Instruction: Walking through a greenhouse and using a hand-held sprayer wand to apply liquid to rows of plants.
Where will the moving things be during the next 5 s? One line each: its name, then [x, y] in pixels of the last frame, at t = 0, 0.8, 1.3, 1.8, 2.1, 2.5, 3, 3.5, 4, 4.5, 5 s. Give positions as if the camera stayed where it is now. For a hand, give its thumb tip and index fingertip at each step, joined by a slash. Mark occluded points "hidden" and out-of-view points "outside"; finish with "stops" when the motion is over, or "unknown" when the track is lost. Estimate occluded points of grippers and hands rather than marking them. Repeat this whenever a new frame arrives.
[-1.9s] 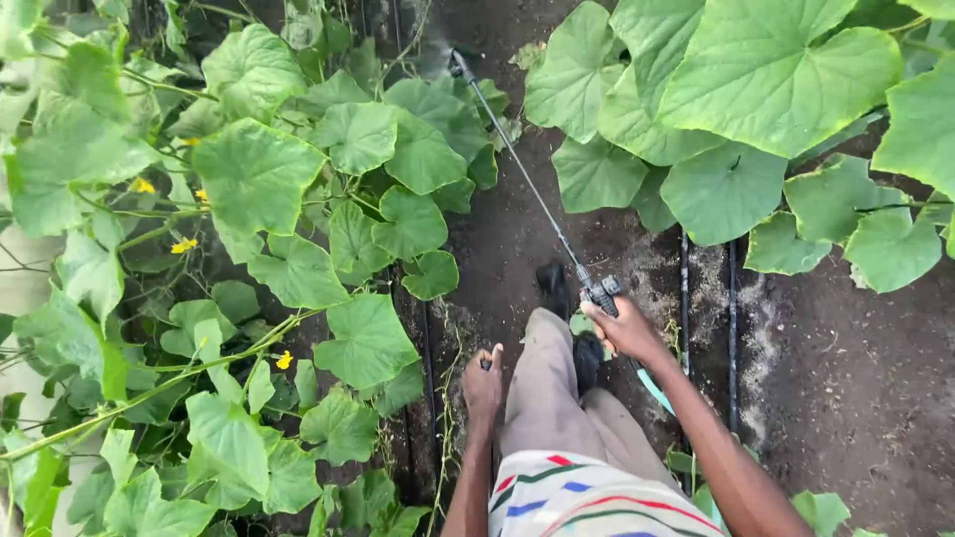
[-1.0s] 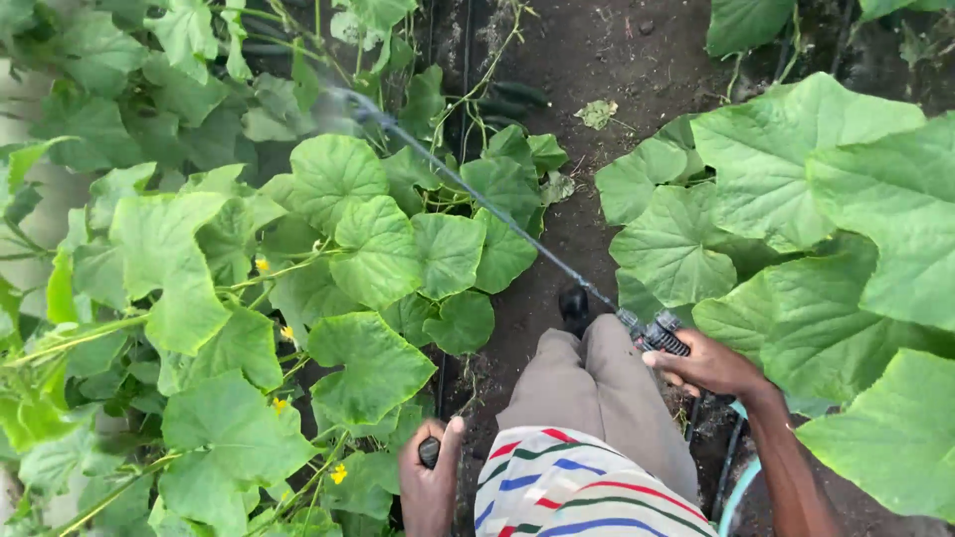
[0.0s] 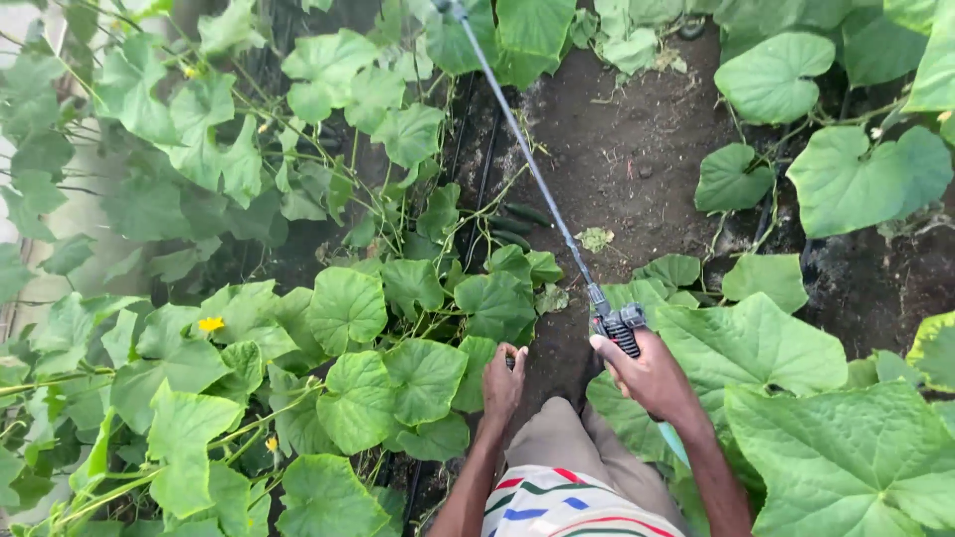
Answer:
sprayer wand: [549, 200] [735, 125] [571, 6] [647, 16] [519, 37] [640, 54] [655, 16] outside outside outside outside
black sprayer pump lever: [510, 361] [523, 374] [537, 260] [527, 261] [524, 265] [519, 257] [493, 123] [545, 44] outside outside outside
left hand: [523, 351]/[519, 360] [567, 395]/[528, 400] [548, 253]/[545, 250] [534, 255]/[530, 255] [532, 259]/[532, 263] [539, 246]/[533, 260] [525, 114]/[503, 142] [561, 33]/[564, 32] outside outside outside
right hand: [592, 342]/[612, 379] [713, 244]/[699, 244] [637, 167]/[641, 167] [646, 176]/[641, 195] [613, 198]/[611, 198] [651, 179]/[655, 203] [677, 107]/[673, 130] [670, 29]/[688, 48] outside outside outside

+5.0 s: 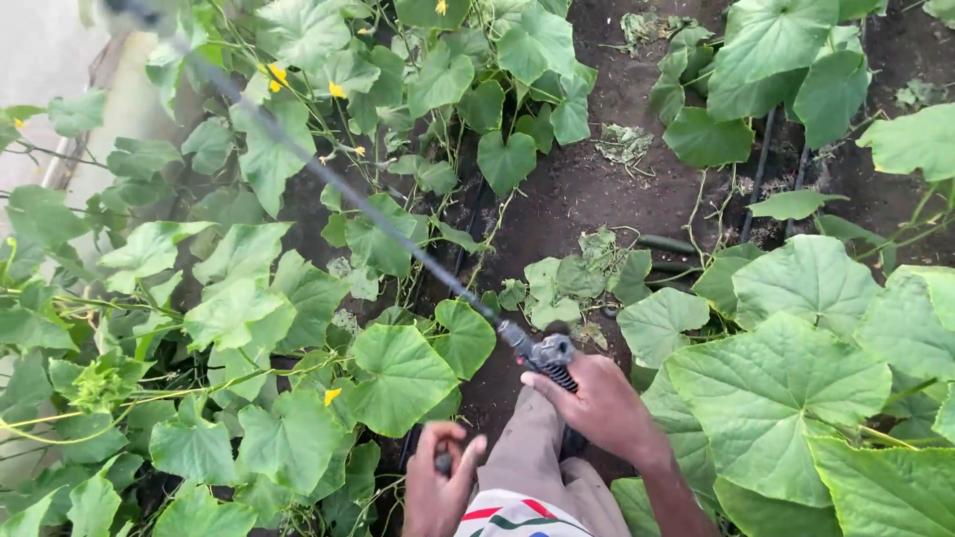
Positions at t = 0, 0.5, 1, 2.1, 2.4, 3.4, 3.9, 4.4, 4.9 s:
sprayer wand: [388, 228] [656, 181] [616, 147] [619, 102] [600, 33] [690, 72] outside outside outside
black sprayer pump lever: [443, 464] [505, 367] [485, 359] [502, 289] [504, 267] [563, 48] [602, 57] [592, 9] outside
left hand: [481, 442]/[467, 441] [512, 361]/[510, 363] [496, 351]/[494, 354] [514, 280]/[511, 284] [512, 261]/[508, 264] [589, 43]/[567, 69] [613, 51]/[611, 54] [599, 4]/[598, 7] outside
right hand: [528, 378]/[537, 371] [630, 298]/[622, 294] [611, 279]/[601, 274] [619, 229]/[609, 243] [602, 175]/[607, 206] [686, 115]/[685, 132] outside outside outside

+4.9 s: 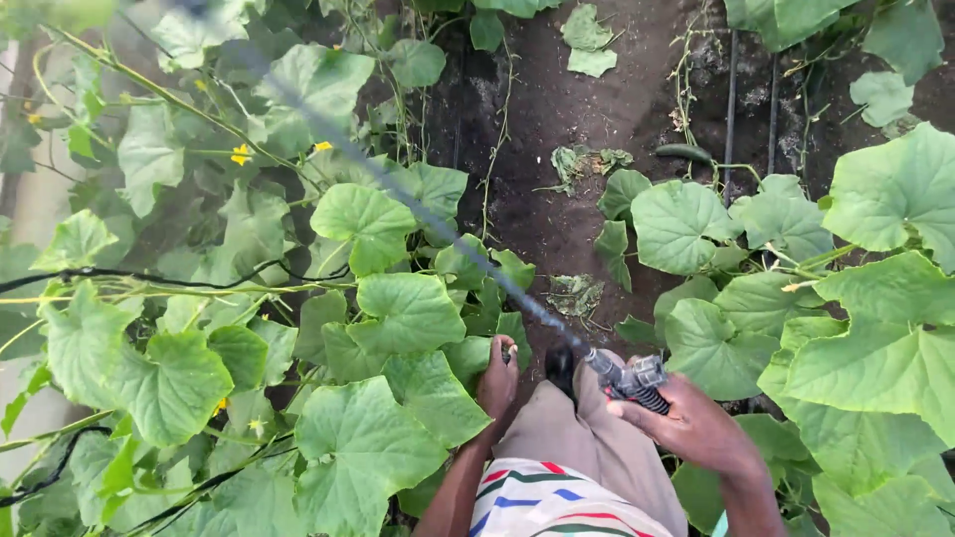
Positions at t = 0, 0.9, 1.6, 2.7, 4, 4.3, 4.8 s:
sprayer wand: [448, 234] outside outside outside outside outside outside
black sprayer pump lever: [506, 355] [561, 155] [525, 101] outside [573, 51] [574, 20] outside
left hand: [515, 351]/[510, 351] [585, 131]/[586, 143] [529, 96]/[526, 97] outside [583, 43]/[577, 55] [589, 10]/[583, 27] outside
right hand: [612, 407]/[605, 395] [660, 128]/[677, 146] outside outside outside/[718, 6] outside outside

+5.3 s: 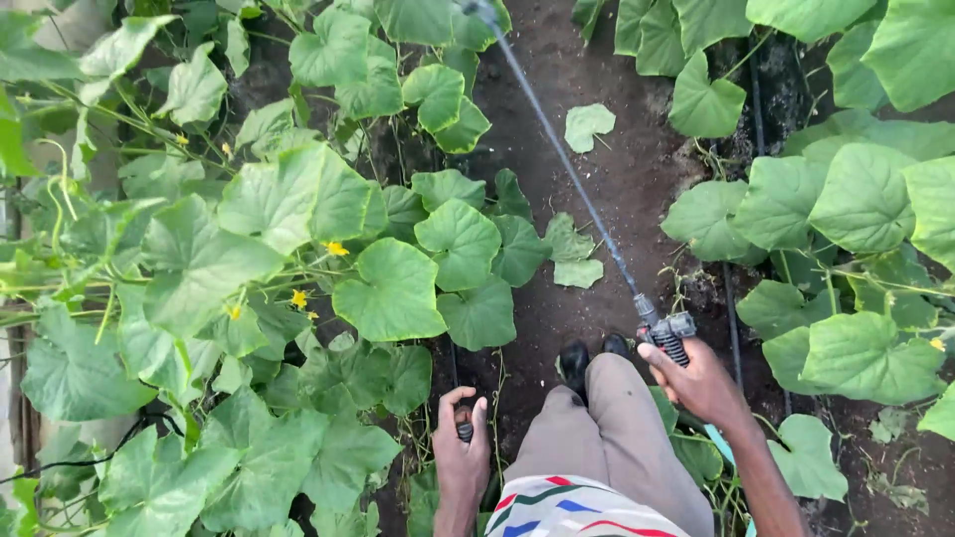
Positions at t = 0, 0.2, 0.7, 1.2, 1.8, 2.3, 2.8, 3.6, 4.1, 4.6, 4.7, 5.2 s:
sprayer wand: [582, 194] [500, 182] [544, 102] outside outside outside outside outside outside outside outside outside
black sprayer pump lever: [464, 428] [488, 362] [563, 271] [582, 200] [583, 156] [538, 133] [560, 168] [523, 114] [498, 20] outside outside outside
left hand: [480, 403]/[478, 394] [494, 356]/[492, 349] [564, 267]/[566, 267] [607, 184]/[594, 199] [653, 145]/[595, 178] [544, 120]/[541, 120] [561, 166]/[557, 165] [526, 110]/[525, 115] [502, 15]/[503, 20] outside outside outside
right hand: [643, 347]/[659, 372] [620, 354]/[612, 344] [675, 262]/[665, 267] [725, 115]/[736, 145] outside/[681, 1] outside/[679, 29] [633, 62]/[643, 87] outside/[618, 7] outside outside outside outside

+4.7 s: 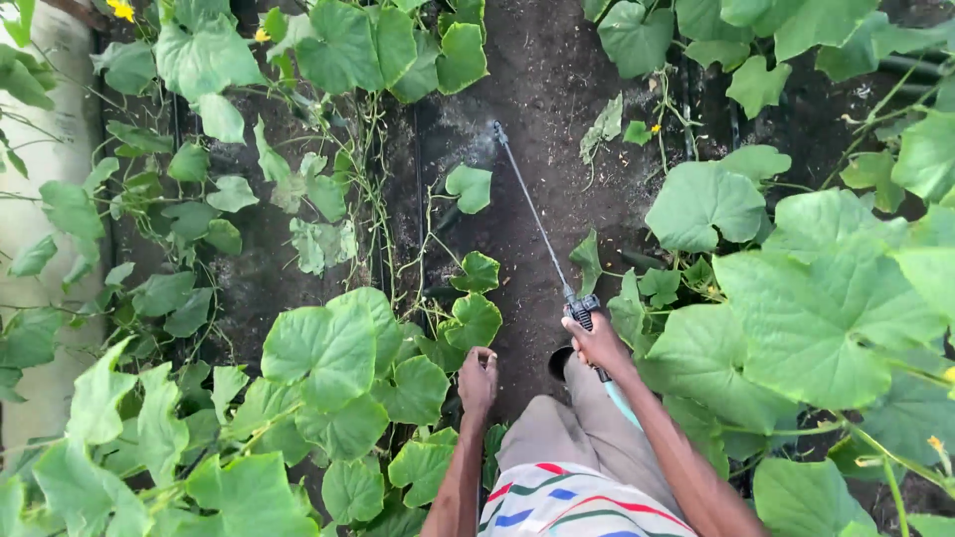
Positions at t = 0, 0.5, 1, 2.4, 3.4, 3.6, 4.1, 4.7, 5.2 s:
sprayer wand: [549, 248] [460, 52] outside [581, 65] outside outside outside outside outside
black sprayer pump lever: [482, 359] [483, 276] hidden [457, 201] [439, 104] [452, 110] [475, 8] outside outside
left hand: [493, 354]/[492, 353] [508, 264]/[492, 279] unknown
right hand: [563, 318]/[573, 332] [550, 207]/[552, 213] [527, 93]/[530, 113] [587, 156]/[592, 172] outside outside outside outside outside

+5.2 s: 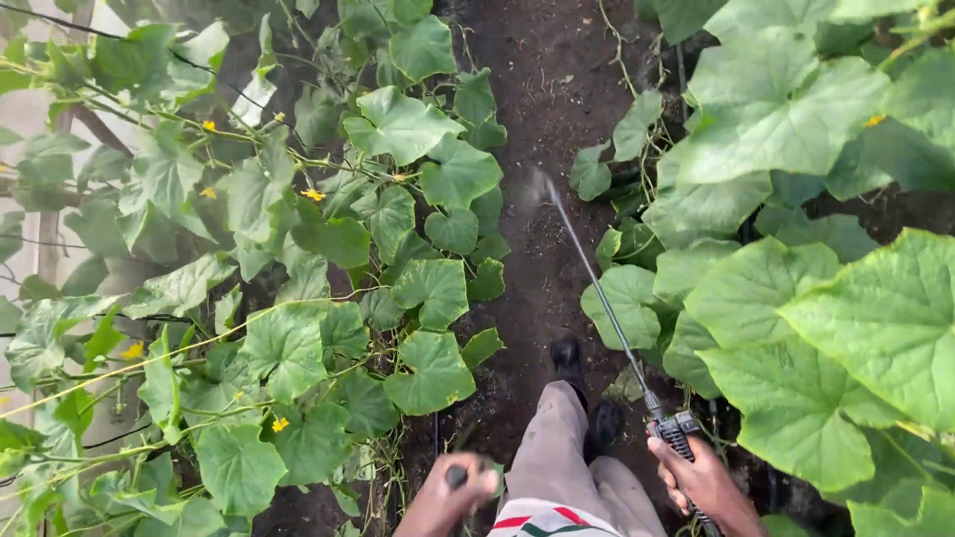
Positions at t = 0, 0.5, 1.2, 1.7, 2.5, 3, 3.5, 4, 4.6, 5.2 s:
sprayer wand: [619, 331] [369, 202] [428, 56] [575, 83] outside outside outside outside outside outside
black sprayer pump lever: [457, 476] [483, 340] [478, 266] [462, 103] [497, 59] outside outside outside outside outside
left hand: [501, 476]/[472, 496] [495, 326]/[491, 330] [487, 261]/[485, 268] [492, 94]/[471, 117] [497, 57]/[496, 56] outside outside outside outside outside
right hand: [653, 444]/[645, 442] [561, 340]/[572, 343] [504, 182]/[509, 189] [589, 136]/[591, 148] outside outside outside outside outside outside

